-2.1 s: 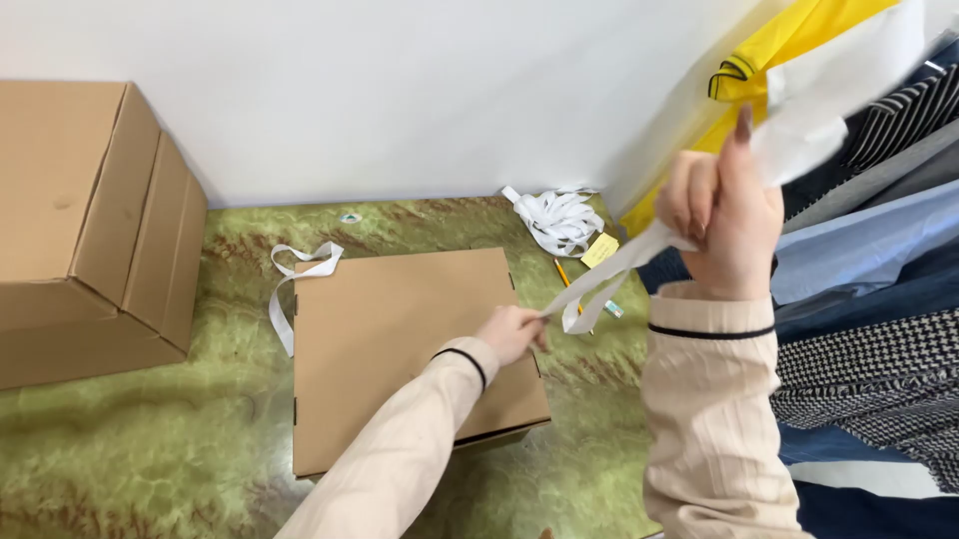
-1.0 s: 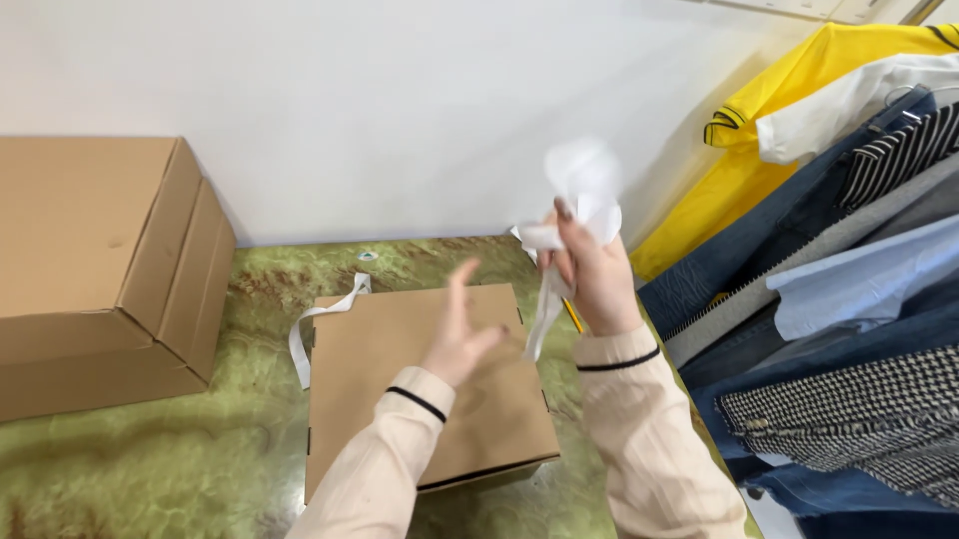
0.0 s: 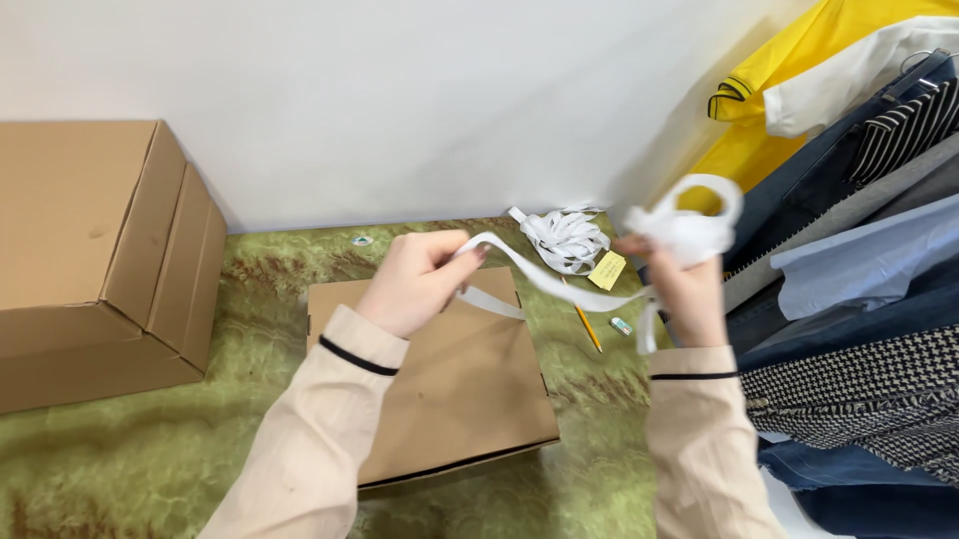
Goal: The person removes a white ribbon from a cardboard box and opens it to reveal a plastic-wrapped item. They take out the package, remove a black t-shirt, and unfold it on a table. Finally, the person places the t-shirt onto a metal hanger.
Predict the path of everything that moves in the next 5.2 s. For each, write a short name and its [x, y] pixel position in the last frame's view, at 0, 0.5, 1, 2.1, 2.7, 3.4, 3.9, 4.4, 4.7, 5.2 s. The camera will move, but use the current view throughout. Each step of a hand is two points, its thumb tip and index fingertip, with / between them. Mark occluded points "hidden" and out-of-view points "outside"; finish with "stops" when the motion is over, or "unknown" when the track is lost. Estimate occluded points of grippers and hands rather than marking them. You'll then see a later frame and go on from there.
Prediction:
white ribbon: [682, 237] [518, 259] [647, 179] [555, 279] [659, 215] [614, 277] [544, 311] [561, 296] [581, 300] [510, 325]
left hand: [480, 258]/[467, 289] [519, 262]/[507, 239] [555, 328]/[559, 297] [552, 273]/[550, 291] [560, 341]/[561, 306] [524, 318]/[516, 330] [539, 316]/[527, 311] [521, 386]/[516, 394] [491, 378]/[490, 401] [490, 350]/[492, 362]
right hand: [647, 257]/[631, 244] [491, 284]/[498, 309] [596, 202]/[598, 280] [508, 334]/[512, 290] [659, 220]/[649, 306] [575, 305]/[565, 281] [498, 344]/[506, 304] [513, 293]/[513, 342] [534, 298]/[558, 346] [492, 383]/[492, 337]

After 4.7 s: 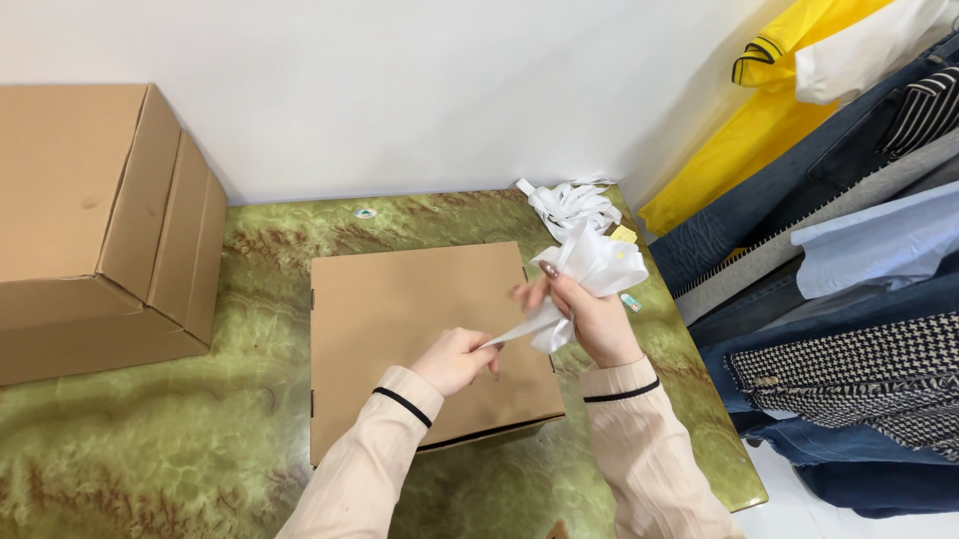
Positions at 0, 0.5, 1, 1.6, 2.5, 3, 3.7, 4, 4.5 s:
white ribbon: [590, 273] [516, 297] [523, 316] [653, 282] [583, 190] [578, 203] stops
brown cardboard box: [430, 347] [430, 347] [430, 347] [430, 347] [430, 347] [430, 347] [431, 344] [450, 323] [525, 225]
left hand: [496, 351]/[495, 373] [496, 323]/[497, 335] [489, 331]/[494, 333] [489, 293]/[487, 292] [481, 274]/[462, 245] [418, 301]/[390, 277] [338, 409]/[321, 414] [358, 393]/[337, 402] [468, 334]/[463, 337]
right hand: [542, 270]/[566, 319] [497, 356]/[498, 310] [513, 350]/[520, 358] [627, 279]/[623, 290] [573, 202]/[594, 195] [573, 261]/[582, 247] [548, 374]/[556, 372] [558, 337]/[579, 327] [556, 222]/[572, 160]

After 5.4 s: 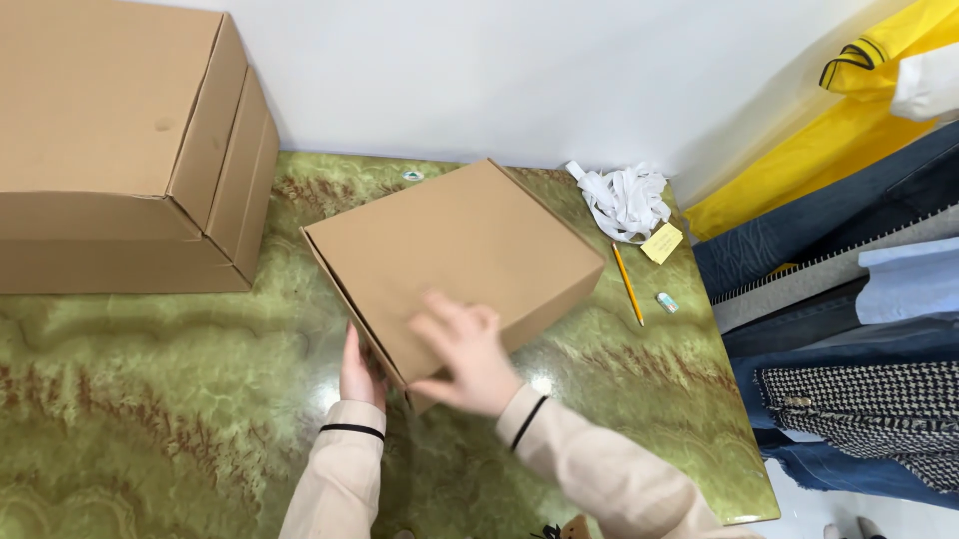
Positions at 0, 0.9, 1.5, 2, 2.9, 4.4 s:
brown cardboard box: [453, 277] [437, 276] [435, 274] [432, 281] [429, 237] [428, 196]
left hand: [349, 310]/[376, 320] [335, 301]/[322, 310] [328, 339]/[317, 336] [324, 334]/[303, 336] [321, 239]/[260, 188] [378, 244]/[349, 253]
right hand: [411, 385]/[411, 322] [548, 323]/[561, 319] [543, 326]/[542, 327] [538, 334]/[555, 341] [582, 153]/[645, 111] [477, 237]/[516, 223]

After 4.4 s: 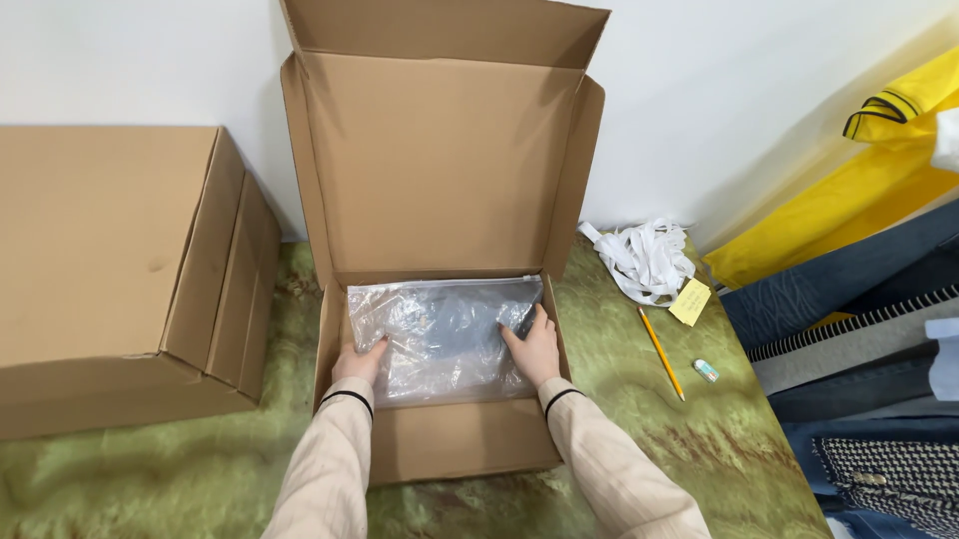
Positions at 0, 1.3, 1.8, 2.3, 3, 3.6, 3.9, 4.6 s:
brown cardboard box: [442, 277] [442, 277] [442, 277] [442, 277] [442, 277] [435, 289] [434, 292] [454, 393]
clear plastic bag with black t-shirt: [445, 338] [660, 431] [740, 504] [736, 508] outside stops
left hand: [391, 340]/[360, 348] [573, 419]/[567, 407] [653, 483]/[614, 453] [676, 518]/[657, 460] [348, 288]/[284, 250] [319, 230]/[315, 245] [316, 252]/[317, 264] [305, 499]/[257, 435]
right hand: [498, 327]/[538, 304] [731, 409]/[720, 393] [793, 477]/[808, 480] [745, 482]/[768, 464] [573, 262]/[628, 229] [564, 212]/[561, 220] [571, 233]/[565, 238] [592, 416]/[618, 373]

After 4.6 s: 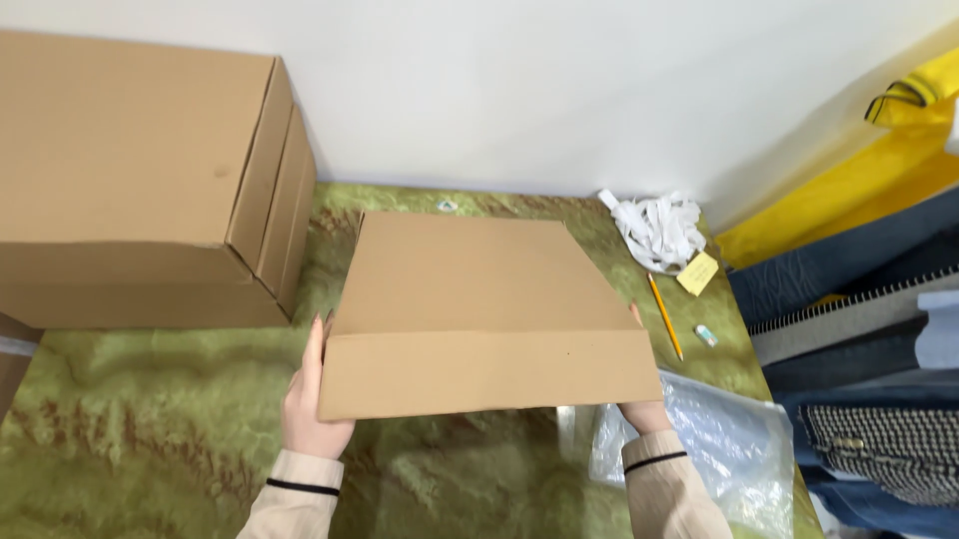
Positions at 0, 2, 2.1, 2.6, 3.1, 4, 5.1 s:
brown cardboard box: [479, 314] [488, 287] [489, 285] [485, 289] [478, 285] [458, 323] [465, 328]
left hand: [349, 382]/[314, 319] [299, 285]/[294, 283] [303, 283]/[297, 282] [286, 252]/[290, 278] [329, 240]/[293, 240] [346, 391]/[316, 371] [364, 389]/[325, 366]
right hand: [602, 347]/[629, 313] [700, 272]/[669, 276] [700, 270]/[677, 275] [693, 268]/[657, 295] [661, 261]/[662, 241] [574, 387]/[607, 349] [545, 375]/[562, 364]

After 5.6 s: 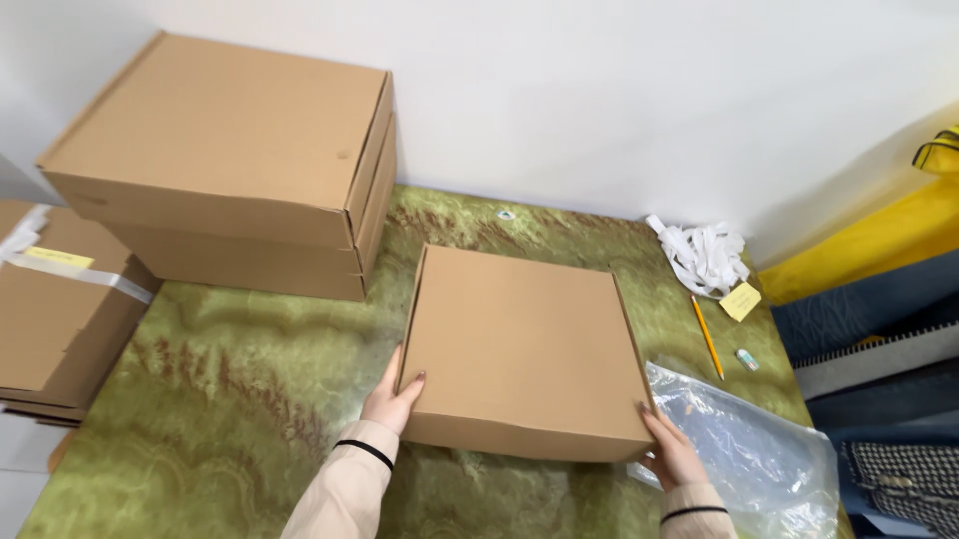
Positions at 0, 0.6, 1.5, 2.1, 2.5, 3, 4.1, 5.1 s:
brown cardboard box: [524, 352] [541, 261] [292, 164] [267, 102] stops
clear plastic bag with black t-shirt: [745, 457] [745, 457] [745, 457] [745, 457] [745, 457] [745, 457] [750, 414] [544, 270]
left hand: [422, 374]/[401, 345] [385, 377]/[349, 311] outside outside [16, 129]/outside [362, 362]/[335, 324] [648, 398]/[631, 389] [450, 320]/[442, 323]
right hand: [645, 412]/[640, 399] [734, 386]/[715, 360] [339, 201]/[372, 189] [249, 126]/[325, 127] [253, 161]/[326, 153] [438, 376]/[477, 355] [806, 442]/[838, 465] [554, 262]/[558, 253]

